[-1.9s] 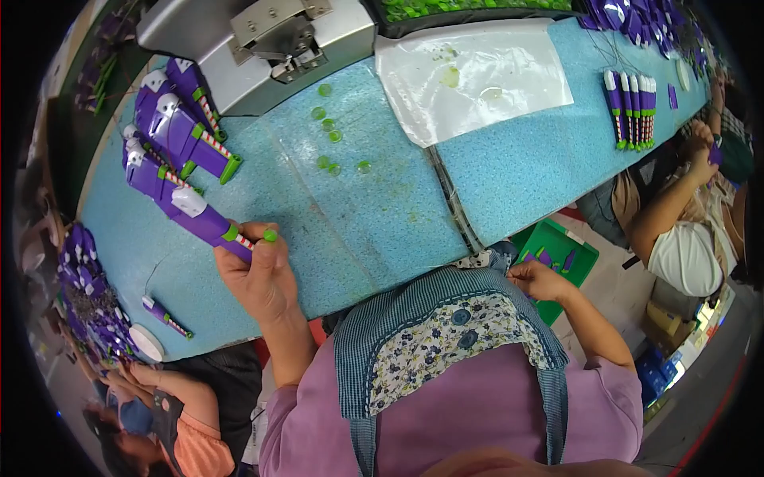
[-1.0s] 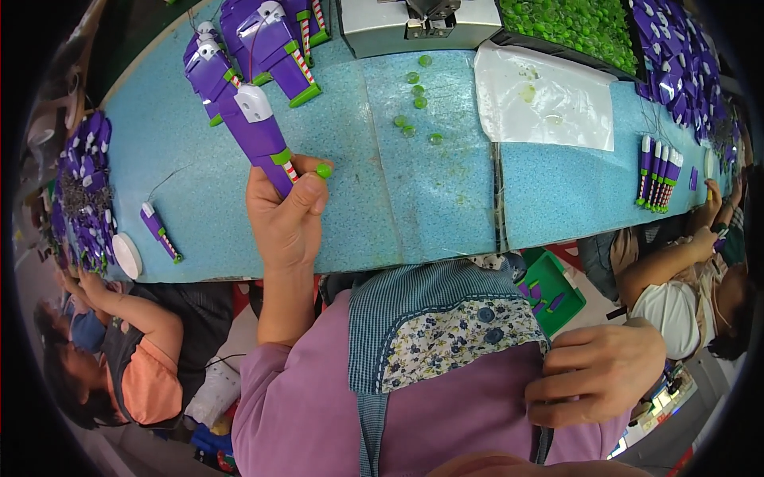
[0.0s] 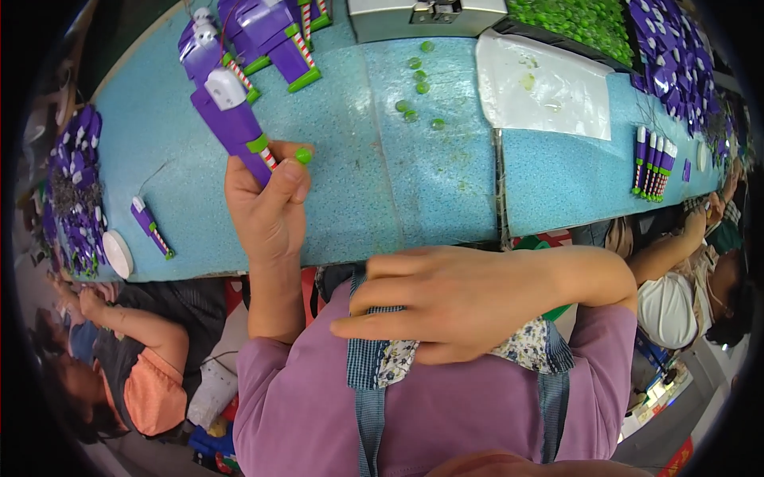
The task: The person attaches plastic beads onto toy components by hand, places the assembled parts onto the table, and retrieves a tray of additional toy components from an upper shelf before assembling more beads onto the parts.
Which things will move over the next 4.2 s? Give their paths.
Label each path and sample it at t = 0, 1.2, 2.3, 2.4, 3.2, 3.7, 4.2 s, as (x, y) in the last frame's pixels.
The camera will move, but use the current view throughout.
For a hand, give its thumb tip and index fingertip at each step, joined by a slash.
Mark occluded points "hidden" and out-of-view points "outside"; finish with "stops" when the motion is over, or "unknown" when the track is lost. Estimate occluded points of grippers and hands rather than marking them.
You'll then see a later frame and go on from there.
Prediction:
purple toy wing: (234, 123) (338, 103) (398, 109) (405, 104) (407, 160) (391, 140) (181, 101)
green plastic bead: (303, 155) (408, 164) (559, 113) (556, 110) (500, 180) (462, 182) hidden
left hand: (291, 166)/(268, 129) (398, 171)/(362, 121) (406, 148)/(420, 134) (416, 154)/(426, 134) (463, 189)/(463, 169) (433, 183)/(425, 151) (236, 95)/(213, 117)
right hand: (413, 358)/(356, 333) (439, 334)/(425, 306) (562, 122)/(569, 112) (560, 121)/(568, 111) (498, 192)/(504, 169) (468, 187)/(475, 173) (450, 144)/(441, 129)

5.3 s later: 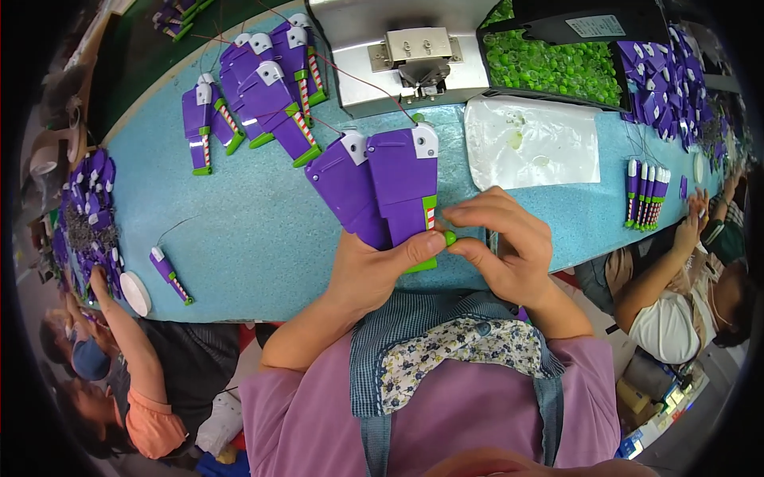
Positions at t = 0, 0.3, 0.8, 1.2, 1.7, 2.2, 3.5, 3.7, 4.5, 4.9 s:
purple toy wing: (351, 193) (322, 195) (342, 220) (338, 252) (255, 186) (173, 131) (315, 191) (320, 187) (294, 198) (287, 221)
purple toy wing: (405, 185) (393, 177) (406, 187) (402, 216) (313, 218) (187, 129) (348, 195) (358, 193) (351, 210) (354, 230)
purple toy wing: (197, 125) (197, 125) (197, 125) (197, 125) (197, 125) (201, 119) (409, 192) (422, 190) (422, 176) (413, 189)
green plastic bead: (449, 237) (526, 178) (542, 176) (485, 233) hidden hidden hidden hidden hidden hidden
green plastic bead: (413, 160) (413, 160) (413, 160) (413, 160) (413, 160) (415, 161) (444, 245) (459, 242) (540, 179) (489, 230)
left hand: (437, 233)/(426, 207) (386, 213)/(388, 193) (438, 235)/(436, 216) (448, 245)/(446, 230) (375, 233)/(367, 192) (211, 144)/(189, 150) (431, 248)/(422, 211) (441, 244)/(431, 210) (435, 234)/(433, 211) (448, 235)/(443, 218)
right hand: (450, 244)/(454, 216) (525, 190)/(531, 177) (541, 186)/(546, 173) (484, 245)/(488, 226) (454, 200)/(456, 191) (428, 171)/(423, 163) (446, 258)/(460, 223) (456, 253)/(461, 229) (537, 190)/(545, 177) (487, 243)/(493, 225)

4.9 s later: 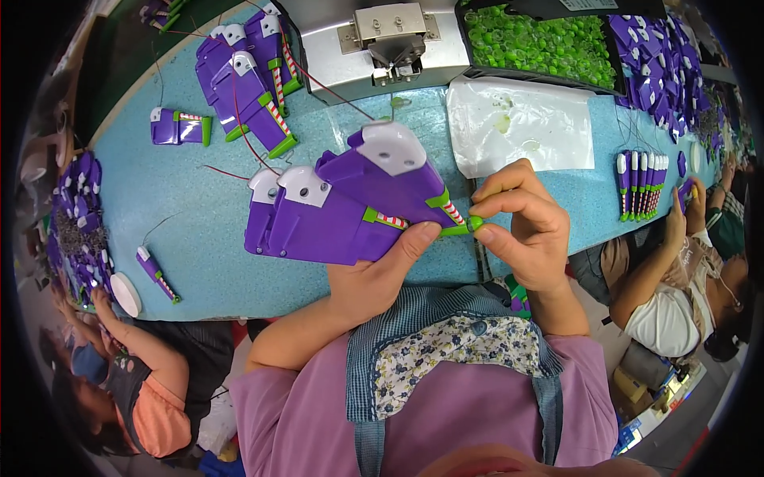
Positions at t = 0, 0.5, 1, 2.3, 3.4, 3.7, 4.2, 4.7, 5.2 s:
purple toy wing: (260, 217) (216, 187) (153, 114) (268, 165) (266, 244) (330, 211) (282, 223) (257, 230) (253, 222)
purple toy wing: (328, 224) (249, 189) (163, 110) (290, 172) (306, 246) (356, 208) (299, 205) (265, 217) (261, 209)
purple toy wing: (388, 179) (296, 170) (169, 111) (327, 189) (355, 251) (377, 212) (317, 204) (273, 210) (270, 199)
purple toy wing: (180, 128) (180, 128) (189, 126) (411, 164) (396, 173) (414, 163) (354, 203) (280, 211) (275, 197)
green plastic bead: (394, 103) (394, 103) (394, 109) (457, 231) (473, 218) hidden hidden hidden hidden
left hand: (430, 227)/(425, 209) (339, 219)/(340, 171) (198, 118)/(177, 144) (410, 231)/(395, 186) (437, 227)/(437, 207) (427, 225)/(403, 195) (406, 252)/(385, 205) (328, 223)/(315, 219) (329, 214)/(312, 212)
right hand: (473, 235)/(478, 216) (439, 167)/(439, 157) (420, 129)/(407, 116) (458, 234)/(468, 211) (464, 230)/(469, 211) (459, 220)/(462, 210) (432, 197)/(425, 181) (400, 211)/(406, 205) (401, 204)/(408, 198)

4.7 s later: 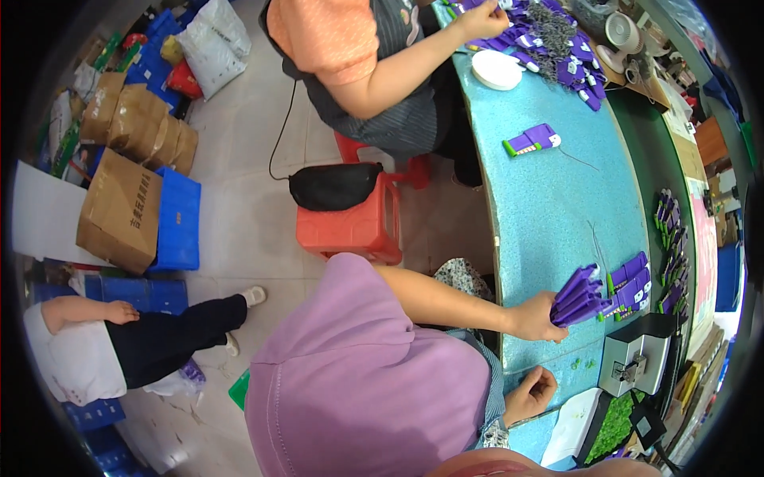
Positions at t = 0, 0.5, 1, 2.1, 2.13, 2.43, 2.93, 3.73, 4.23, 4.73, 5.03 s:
purple toy wing: (571, 289) (580, 291) (577, 292) (658, 155) (659, 156) (651, 152) (660, 170) (660, 170) (660, 170) hidden hidden
purple toy wing: (577, 297) (586, 300) (583, 301) (660, 161) (660, 161) (654, 161) (662, 176) (662, 176) (662, 176) hidden hidden
purple toy wing: (581, 305) (591, 308) (587, 309) (661, 167) (662, 167) (657, 169) (664, 182) (664, 182) (664, 182) hidden hidden
purple toy wing: (585, 314) (595, 315) (591, 316) (662, 176) (663, 177) (659, 177) (666, 189) (666, 189) (666, 189) hidden hidden
left hand: (564, 336)/(562, 325) (568, 337)/(566, 323) (567, 340)/(562, 325) (658, 189)/(644, 173) (658, 192)/(644, 173) (663, 188)/(652, 153) (635, 261)/(647, 238) (593, 336)/(604, 325) (523, 455)/(516, 444) (602, 303)/(612, 275) (609, 298)/(610, 287)
right hand: (542, 370)/(540, 371) (549, 370)/(545, 372) (547, 373)/(544, 374) (511, 372)/(514, 375) (512, 373)/(515, 375) (513, 374)/(514, 375) (526, 372)/(524, 375) (544, 393)/(531, 402) (572, 410)/(574, 368) (570, 398)/(581, 393) (560, 373)/(571, 369)

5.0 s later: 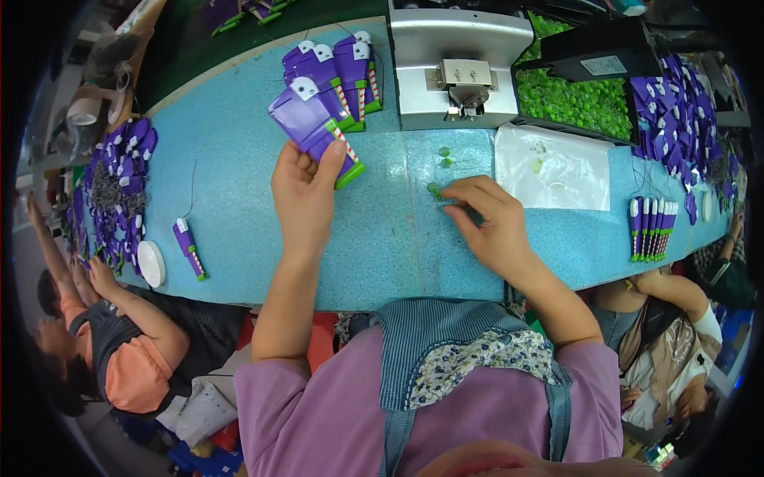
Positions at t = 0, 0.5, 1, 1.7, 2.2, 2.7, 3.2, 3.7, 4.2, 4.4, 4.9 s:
purple toy wing: (313, 129) (400, 169) (436, 198) (443, 188) (453, 191) (458, 240) (437, 237) (252, 125) (298, 156) (386, 194) (397, 195)
purple toy wing: (328, 78) (328, 78) (328, 78) (328, 78) (328, 78) (328, 78) (328, 78) (328, 78) (361, 145) (444, 198) (462, 201)
green plastic bead: (438, 194) (458, 219) (480, 247) (539, 217) (560, 187) (528, 252) (489, 257) hidden hidden hidden hidden
green plastic bead: (446, 162) (446, 162) (446, 162) (446, 162) (446, 162) (446, 162) (446, 162) (439, 164) (474, 211) (482, 242) (499, 243)
left hand: (334, 144)/(323, 134) (433, 210)/(423, 192) (473, 247)/(455, 213) (443, 222)/(457, 218) (470, 241)/(469, 212) (496, 262)/(496, 248) (463, 263)/(462, 246) (317, 134)/(305, 141) (392, 183)/(385, 165) (468, 245)/(460, 221) (468, 246)/(462, 224)
right hand: (452, 211)/(449, 194) (471, 210)/(470, 198) (485, 245)/(485, 232) (535, 222)/(543, 211) (559, 197)/(563, 188) (523, 260)/(526, 243) (487, 264)/(491, 256) (451, 174)/(446, 166) (480, 215)/(477, 203) (482, 250)/(491, 229) (493, 254)/(502, 236)

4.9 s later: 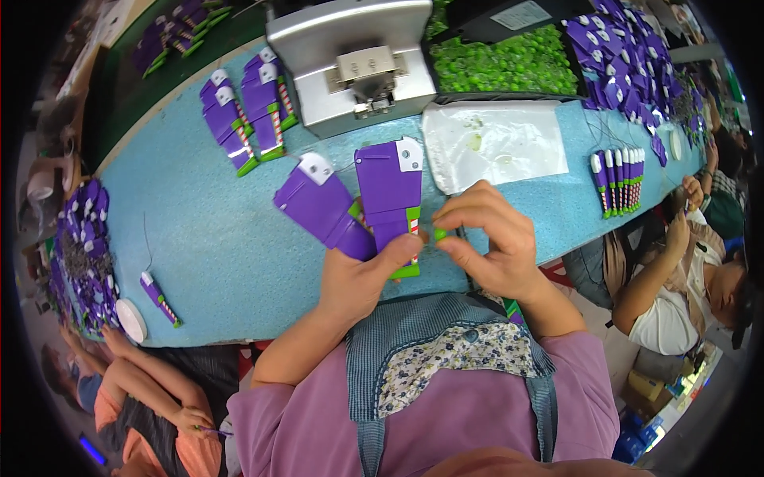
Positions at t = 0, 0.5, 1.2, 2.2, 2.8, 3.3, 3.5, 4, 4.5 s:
purple toy wing: (322, 205) (327, 217) (321, 250) (165, 169) (300, 193) (304, 193) (284, 200) (270, 234) (188, 208)
purple toy wing: (390, 197) (399, 188) (390, 214) (189, 164) (330, 201) (345, 199) (333, 210) (330, 240) (206, 200)
purple toy wing: (230, 129) (230, 129) (230, 129) (229, 140) (376, 205) (406, 190) (392, 185) (384, 201) (240, 188)
green plastic bead: (441, 234) (505, 155) (452, 237) hidden hidden hidden hidden hidden hidden
green plastic bead: (370, 148) (370, 148) (370, 148) (415, 191) (419, 239) (502, 157) (503, 165) (459, 235) hidden
left hand: (412, 241)/(403, 218) (414, 246)/(408, 210) (424, 246)/(418, 227) (257, 162)/(246, 148) (404, 242)/(393, 210) (399, 240)/(397, 207) (411, 238)/(405, 211) (423, 239)/(416, 223) (281, 209)/(281, 184)
right hand: (440, 245)/(445, 224) (510, 163)/(512, 154) (452, 246)/(456, 234) (422, 198)/(409, 183) (420, 247)/(421, 227) (512, 165)/(514, 155) (508, 176)/(512, 165) (459, 244)/(463, 229) (426, 209)/(422, 201)

